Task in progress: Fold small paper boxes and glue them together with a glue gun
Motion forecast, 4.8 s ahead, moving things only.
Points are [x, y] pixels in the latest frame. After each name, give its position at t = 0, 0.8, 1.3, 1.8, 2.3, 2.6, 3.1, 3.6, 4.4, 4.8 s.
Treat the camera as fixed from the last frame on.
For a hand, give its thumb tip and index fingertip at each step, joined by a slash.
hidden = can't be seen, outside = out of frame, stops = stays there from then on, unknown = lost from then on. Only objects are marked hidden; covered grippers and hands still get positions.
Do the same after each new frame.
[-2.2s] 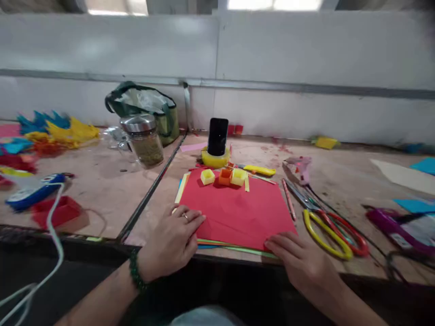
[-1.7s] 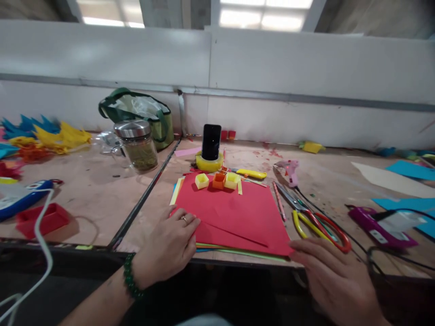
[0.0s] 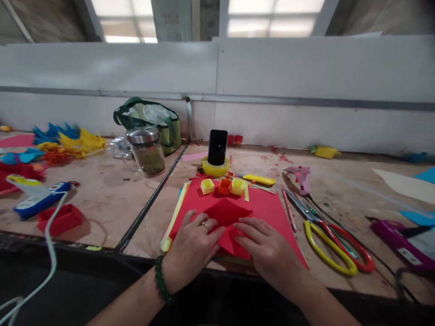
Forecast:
folded red paper: [227, 226] [217, 221] [217, 222] [216, 221] [217, 222] [219, 219] [222, 223] [226, 220] [219, 217] [218, 216]
left hand: [225, 243]/[227, 231] [210, 259]/[215, 249] [216, 266]/[222, 247] [214, 262]/[222, 248] [216, 261]/[222, 250] [220, 263]/[221, 258] [220, 262]/[224, 254] [238, 257]/[233, 242] [203, 232]/[214, 229] [206, 241]/[217, 233]
right hand: [246, 242]/[232, 239] [229, 230]/[235, 233] [229, 230]/[235, 234] [229, 230]/[235, 235] [230, 231]/[234, 231] [228, 239]/[227, 243] [247, 252]/[236, 244] [270, 231]/[253, 221] [247, 239]/[236, 234] [250, 225]/[232, 216]

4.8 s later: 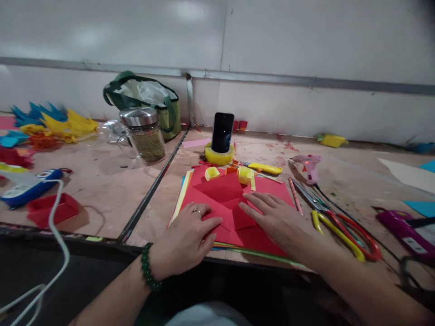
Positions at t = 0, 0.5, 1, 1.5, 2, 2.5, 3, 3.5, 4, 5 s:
left hand: [214, 231]/[224, 223] [215, 242]/[226, 229] [211, 253]/[229, 242] [210, 254]/[227, 245] [211, 254]/[231, 241] [214, 254]/[233, 243] [215, 254]/[234, 245] [226, 248]/[229, 253] [221, 251]/[233, 249] [220, 253]/[231, 248]
right hand: [258, 216]/[240, 206] [261, 232]/[246, 234] [244, 227]/[243, 229] [234, 219]/[240, 220] [233, 221]/[239, 221] [236, 220]/[238, 216] [245, 223]/[245, 200] [263, 213]/[252, 203] [237, 212]/[240, 210] [229, 216]/[236, 221]

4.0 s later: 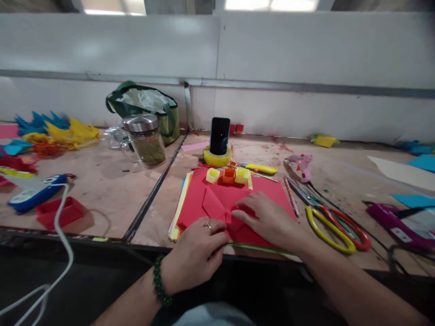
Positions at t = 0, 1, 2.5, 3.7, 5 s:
folded red paper: [225, 211] [223, 209] [229, 212] [227, 209] [238, 204]
left hand: [221, 246]/[233, 244] [220, 248]/[231, 243] [229, 259]/[242, 238] [224, 260]/[238, 242] [240, 227]/[240, 228]
right hand: [236, 209]/[238, 208] [229, 214]/[235, 218] [256, 208]/[253, 199] [242, 225]/[252, 228] [271, 204]/[254, 187]

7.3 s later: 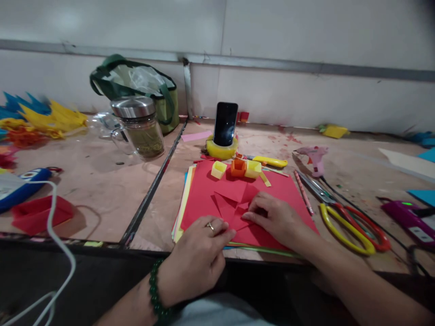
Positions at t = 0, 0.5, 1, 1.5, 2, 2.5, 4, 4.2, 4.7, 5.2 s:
folded red paper: [235, 206] [235, 208] [241, 205] [243, 212] [251, 214] [248, 210] [235, 211] stops
left hand: [219, 247]/[238, 236] [218, 247]/[239, 236] [218, 250]/[240, 239] [218, 247]/[235, 243] [259, 247]/[255, 223] [227, 221]/[239, 216] [234, 246]/[241, 233] [235, 248]/[240, 236] [230, 244]/[244, 232] [229, 246]/[244, 231]
right hand: [245, 212]/[250, 216] [250, 219]/[254, 203] [272, 209]/[274, 206] [276, 220]/[272, 218] [284, 218]/[276, 221] [266, 233]/[253, 231] [243, 205]/[245, 209] stops

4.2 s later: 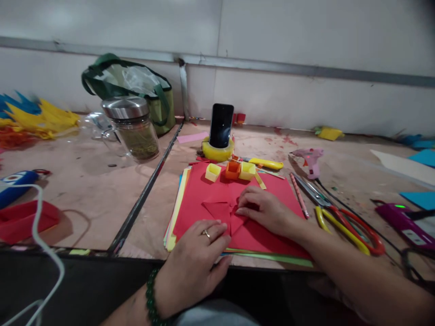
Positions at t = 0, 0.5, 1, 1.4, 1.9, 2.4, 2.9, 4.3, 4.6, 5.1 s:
folded red paper: [229, 215] [228, 214] [228, 214] [228, 214] [228, 208] [229, 204] [225, 202] [231, 211] [238, 191] [238, 183]
left hand: [229, 254]/[234, 241] [224, 251]/[238, 237] [222, 252]/[238, 237] [222, 251]/[237, 237] [231, 257]/[234, 255] [229, 256]/[234, 255] [240, 253]/[245, 234] [240, 210]/[241, 201] [230, 170]/[231, 170] [236, 150]/[231, 164]
right hand: [237, 209]/[240, 212] [237, 210]/[240, 213] [236, 209]/[239, 211] [236, 208]/[238, 211] [239, 217]/[237, 187] [243, 212]/[246, 189] [251, 209]/[248, 186] [268, 214]/[271, 222] [255, 171]/[268, 187] [240, 155]/[239, 163]

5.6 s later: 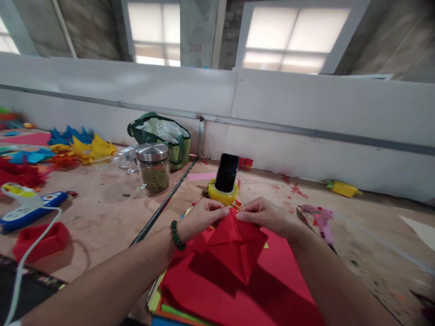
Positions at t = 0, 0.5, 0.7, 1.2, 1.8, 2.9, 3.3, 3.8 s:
folded red paper: [237, 243] [237, 243] [237, 245] [233, 241] [232, 239] [228, 249] stops
right hand: [234, 216]/[244, 229] [233, 218]/[241, 229] [232, 220]/[246, 228] [229, 217]/[241, 227] [237, 221]/[246, 229] [231, 180]/[227, 176] [240, 185]/[233, 175] [233, 187]/[225, 178]

